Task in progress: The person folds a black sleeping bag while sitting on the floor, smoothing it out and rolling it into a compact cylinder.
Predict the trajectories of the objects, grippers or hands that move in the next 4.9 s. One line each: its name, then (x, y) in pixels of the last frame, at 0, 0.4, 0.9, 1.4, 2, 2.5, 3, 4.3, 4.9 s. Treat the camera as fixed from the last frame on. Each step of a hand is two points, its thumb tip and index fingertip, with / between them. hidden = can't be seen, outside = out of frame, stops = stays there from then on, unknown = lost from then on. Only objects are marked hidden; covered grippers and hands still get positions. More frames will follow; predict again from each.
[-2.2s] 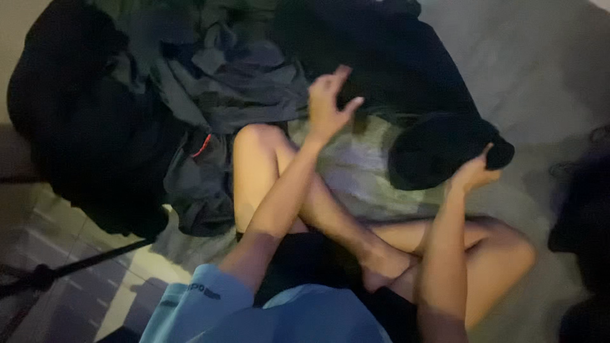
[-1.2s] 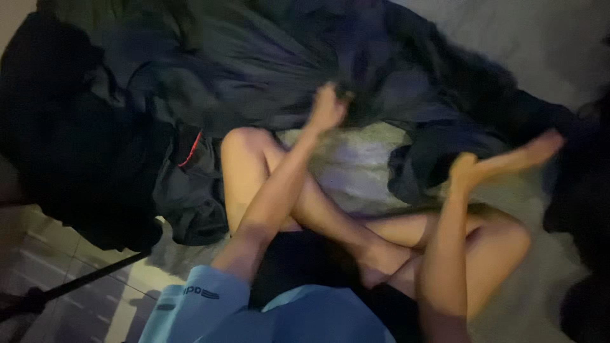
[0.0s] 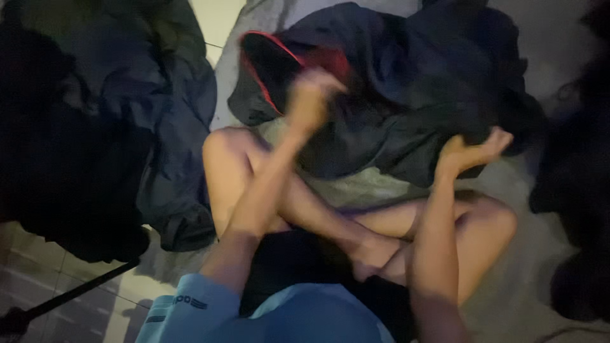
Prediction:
black jacket-like fabric with red trim: (391, 91) (384, 83) (375, 90) (373, 88) (366, 98) (357, 99) (387, 70) (346, 83) (350, 83)
left hand: (328, 93)/(345, 91) (307, 69)/(277, 40) (288, 70)/(294, 62) (277, 49)/(279, 32) (323, 122)/(333, 101) (286, 83)/(277, 44) (298, 9)/outside (360, 151)/(344, 152) (394, 137)/(394, 129)
right hand: (469, 138)/(498, 128) (372, 158)/(365, 115) (398, 156)/(434, 113) (416, 164)/(436, 123) (405, 158)/(399, 136) (427, 122)/(447, 82) (573, 29)/outside (411, 116)/(446, 84) (454, 106)/(454, 104)

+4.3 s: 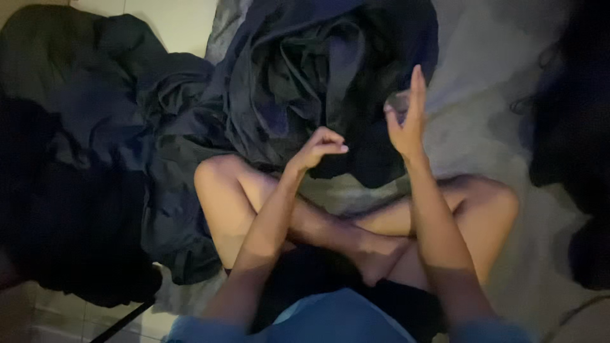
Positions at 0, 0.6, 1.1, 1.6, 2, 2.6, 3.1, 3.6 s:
black jacket-like fabric with red trim: (319, 86) (324, 85) (330, 91) (322, 93) (327, 92) stops
left hand: (346, 150)/(331, 154) (378, 131)/(376, 123) (358, 115)/(355, 103) (370, 126)/(367, 112) (326, 93)/(335, 91) (318, 96)/(306, 99) (362, 125)/(356, 106) (357, 115)/(366, 102)
right hand: (392, 106)/(418, 68) (434, 89)/(434, 86) (405, 124)/(412, 79) (451, 66)/(436, 75) (388, 112)/(394, 129) (369, 114)/(368, 110) (421, 90)/(417, 105) (371, 115)/(375, 116)

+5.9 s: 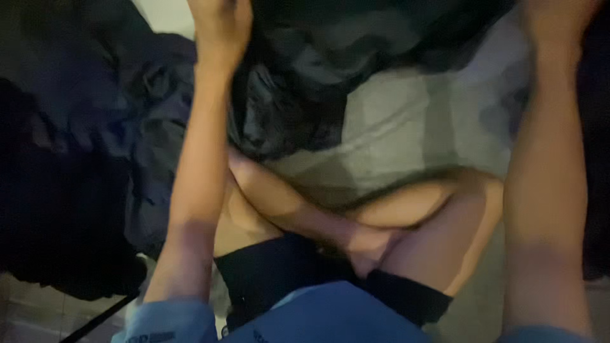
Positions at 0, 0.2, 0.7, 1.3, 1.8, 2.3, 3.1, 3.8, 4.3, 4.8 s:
black jacket-like fabric with red trim: (319, 48) (316, 57) (327, 63) (325, 73) (326, 74) (322, 76) (321, 77) (314, 69) (314, 77) (329, 79)
left hand: (262, 10)/(284, 5) (258, 18)/(276, 9) (316, 103)/(321, 99) (341, 113)/(341, 113) (348, 122)/(357, 117) (352, 129)/(364, 116) (350, 121)/(364, 107) (360, 131)/(353, 114) (351, 118)/(345, 121) (233, 21)/(242, 23)

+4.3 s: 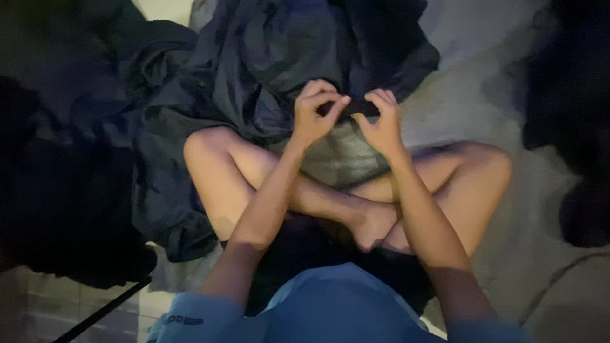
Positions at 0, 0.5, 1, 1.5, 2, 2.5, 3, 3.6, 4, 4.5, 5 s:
black jacket-like fabric with red trim: (310, 57) (324, 58) (322, 59) (309, 57) (310, 52) stops
left hand: (347, 97)/(342, 101) outside/(233, 2) (304, 102)/(308, 97) (350, 100)/(354, 97) (351, 105)/(354, 100) (358, 104)/(356, 94) (347, 102)/(347, 105) (342, 112)/(348, 112) (359, 117)/(371, 99) (367, 120)/(375, 104) (357, 98)/(357, 102)
right hand: (356, 113)/(362, 102) (363, 106)/(366, 96) (368, 93)/(373, 98) (361, 97)/(363, 98) (359, 101)/(361, 98) (382, 91)/(384, 94) (389, 89)/(391, 90) (397, 90)/(398, 90) (383, 100)/(385, 99) (376, 102)/(376, 102) (385, 91)/(383, 93)

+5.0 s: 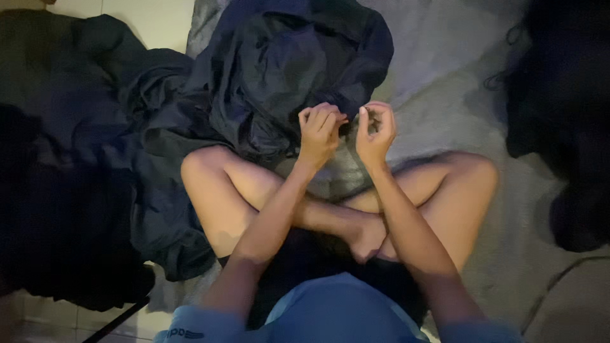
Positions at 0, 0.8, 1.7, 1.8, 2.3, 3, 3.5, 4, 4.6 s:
black jacket-like fabric with red trim: (291, 71) (290, 72) (303, 68) (317, 67) (349, 37) (335, 60) (332, 58) (328, 59) (303, 51)
left hand: (340, 113)/(341, 118) (353, 128)/(358, 111) (298, 64)/(266, 58) (310, 36)/(283, 17) (352, 128)/(341, 113) (336, 128)/(344, 118) (337, 118)/(346, 116) (326, 121)/(331, 103) (270, 99)/(270, 79)
right hand: (366, 106)/(365, 108) (362, 108)/(361, 110) (382, 102)/(382, 92) (364, 117)/(366, 113) (361, 105)/(363, 106) (363, 115)/(365, 118) (351, 116)/(352, 119) (381, 95)/(393, 92) outside

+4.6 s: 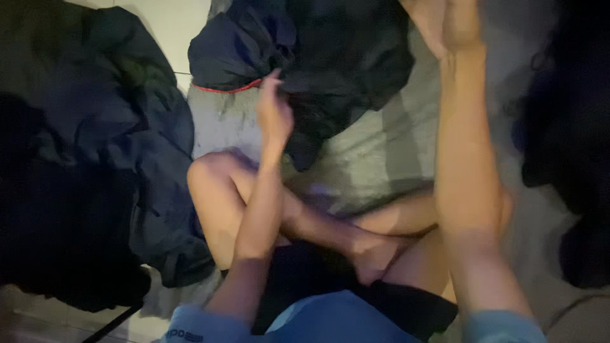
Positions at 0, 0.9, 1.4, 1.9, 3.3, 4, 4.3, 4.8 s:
black jacket-like fabric with red trim: (319, 57) (340, 52) (356, 64) (356, 70) (352, 70) (341, 68) (337, 73) (331, 63)
left hand: (281, 104)/(283, 84) (316, 82)/(311, 91) (350, 116)/(353, 111) (344, 126)/(345, 120) (355, 124)/(360, 126) (340, 122)/(341, 126) (326, 149)/(329, 144) (305, 123)/(305, 115)
right hand: outside (484, 37)/(504, 48) (383, 112)/(380, 110) (359, 122)/(360, 109) (376, 125)/(380, 124) (407, 118)/(410, 116) (409, 89)/(456, 79) (379, 57)/(389, 35)

